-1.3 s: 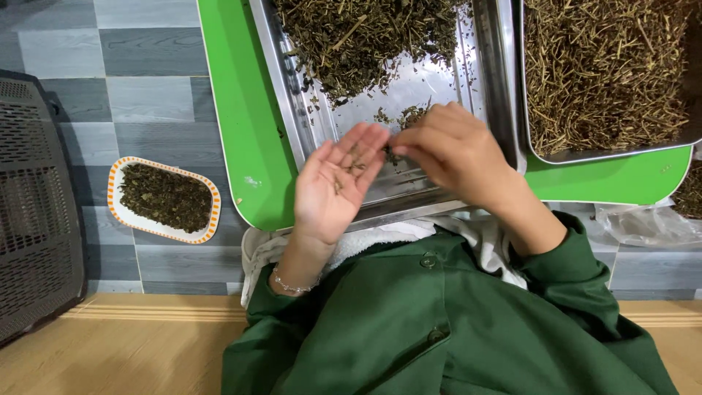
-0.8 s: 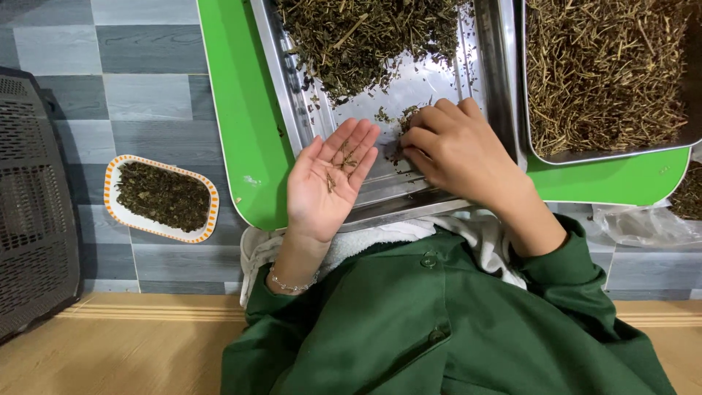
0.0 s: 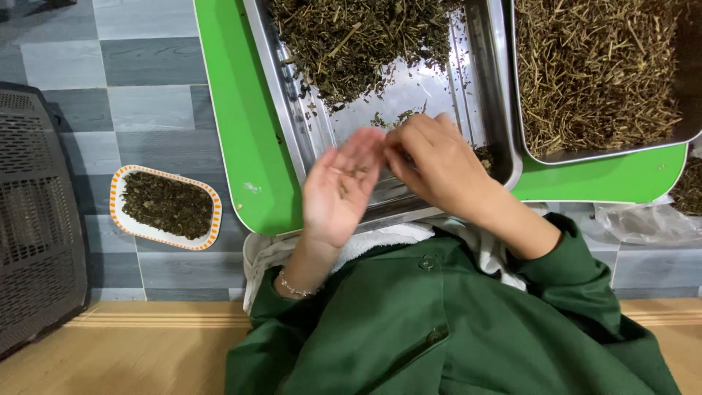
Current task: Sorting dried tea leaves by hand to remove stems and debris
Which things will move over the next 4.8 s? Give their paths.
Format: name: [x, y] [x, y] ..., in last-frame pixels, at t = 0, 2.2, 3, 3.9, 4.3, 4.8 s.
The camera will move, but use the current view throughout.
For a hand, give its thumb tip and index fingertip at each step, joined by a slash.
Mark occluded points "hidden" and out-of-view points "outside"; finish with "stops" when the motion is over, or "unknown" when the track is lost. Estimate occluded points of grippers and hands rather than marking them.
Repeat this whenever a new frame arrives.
left hand: [333, 149]/[363, 129] [327, 145]/[357, 131] [344, 150]/[378, 136] [321, 144]/[355, 128] [322, 143]/[355, 126] [318, 143]/[351, 120]
right hand: [389, 152]/[387, 142] [411, 148]/[422, 142] [403, 166]/[403, 152] [411, 143]/[411, 135] [410, 140]/[412, 133] [398, 143]/[405, 141]

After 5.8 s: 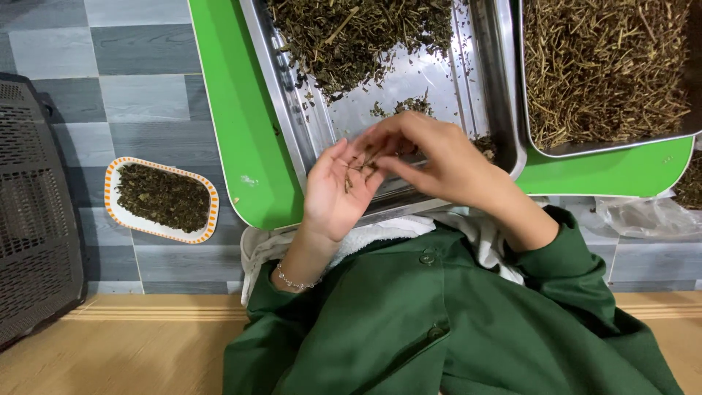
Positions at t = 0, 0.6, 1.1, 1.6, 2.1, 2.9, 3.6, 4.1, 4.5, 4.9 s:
left hand: [341, 142]/[373, 128] [337, 141]/[370, 122] [331, 141]/[362, 120] [342, 142]/[379, 125] [340, 143]/[375, 124] [342, 141]/[379, 126] [342, 141]/[377, 126] [342, 140]/[379, 126] [346, 139]/[384, 127] [357, 143]/[393, 133]
right hand: [376, 163]/[371, 142] [400, 127]/[404, 127] [401, 133]/[405, 131] [398, 144]/[396, 128] [411, 147]/[412, 136] [441, 125]/[434, 115] [430, 141]/[439, 131] [460, 123]/[459, 123] [447, 122]/[435, 124] [398, 164]/[391, 160]

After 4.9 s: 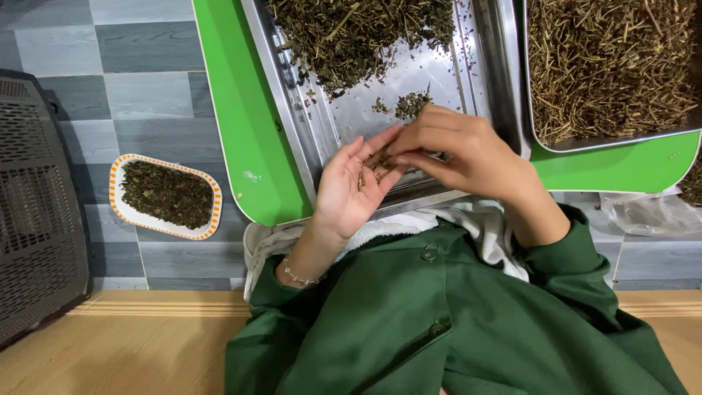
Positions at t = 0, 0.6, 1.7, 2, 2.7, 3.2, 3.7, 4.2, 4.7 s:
right hand: [398, 160]/[391, 157] [455, 118]/[453, 111] [440, 132]/[435, 116] [442, 130]/[440, 115] [453, 128]/[457, 121] [432, 120]/[432, 111] [427, 133]/[429, 125] [427, 137]/[431, 122] [436, 144]/[438, 135]

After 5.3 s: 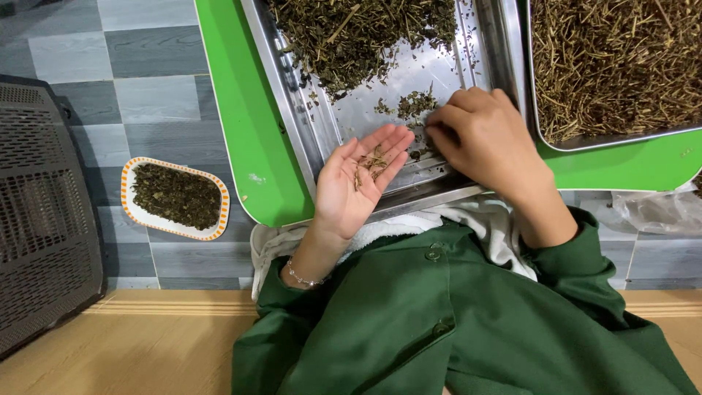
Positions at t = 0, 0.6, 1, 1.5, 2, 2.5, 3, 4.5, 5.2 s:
right hand: [433, 131]/[436, 125] [441, 125]/[448, 116] [430, 137]/[430, 129] [437, 132]/[439, 125] [440, 119]/[447, 113] [404, 158]/[400, 153] [439, 143]/[444, 139] [444, 88]/[450, 87] [443, 112]/[437, 97]

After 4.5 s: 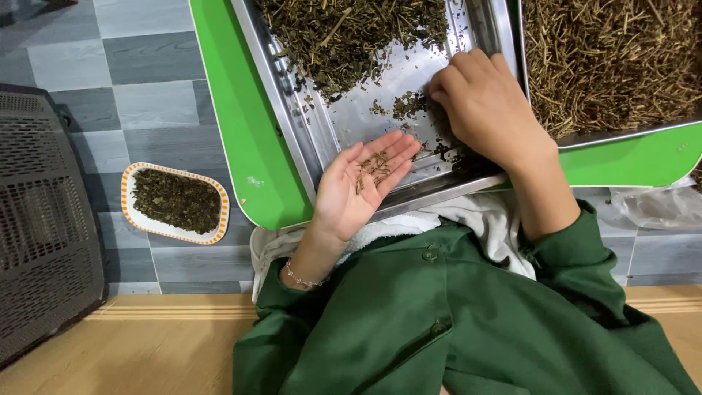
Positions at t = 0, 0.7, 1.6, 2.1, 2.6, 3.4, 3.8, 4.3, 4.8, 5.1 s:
small bunch of tea stems: [373, 169] [361, 164] [359, 162] [347, 161] [330, 165] [335, 164] stops
small clump of dried tea leaves: [415, 109] [415, 109] [407, 114] [411, 143] [445, 125] [451, 132] [454, 128] [463, 132] [473, 129] [479, 128]
left hand: [362, 145]/[399, 135] [345, 141]/[381, 127] [343, 141]/[377, 124] [327, 143]/[356, 121] [305, 151]/[331, 123] [313, 149]/[340, 125] stops
right hand: [437, 89]/[443, 87] [436, 112]/[430, 97] [430, 135]/[415, 103] [406, 171]/[393, 117] [347, 193]/[345, 127] [361, 233]/[355, 157] [387, 238]/[405, 151] [399, 212]/[440, 128] [411, 190]/[453, 123] [457, 148]/[455, 138]

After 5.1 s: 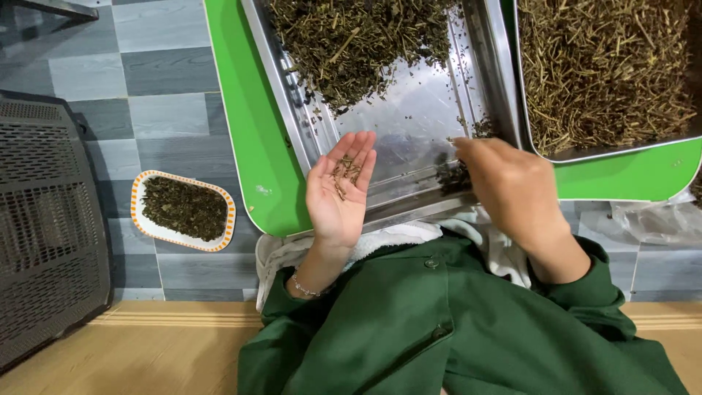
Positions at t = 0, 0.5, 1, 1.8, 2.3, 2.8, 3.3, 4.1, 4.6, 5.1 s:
small bunch of tea stems: [344, 173] [311, 176] [311, 176] [317, 176] [324, 177] [325, 175] stops
small clump of dried tea leaves: hidden [377, 85] [367, 90] [382, 106] [398, 116] [382, 143] [384, 147] [382, 153] [377, 158] hidden
left hand: [323, 158]/[351, 135] [288, 163]/[310, 136] [287, 163]/[310, 137] [291, 161]/[317, 136] [299, 161]/[327, 138] [303, 159]/[331, 136] stops
right hand: [461, 159]/[459, 149] [387, 186]/[379, 127] [357, 181]/[342, 121] [370, 189]/[358, 133] [379, 200]/[373, 150] [396, 198]/[383, 135] [383, 195]/[369, 126] [379, 209]/[369, 143] [372, 205]/[364, 144] [377, 203]/[357, 144]

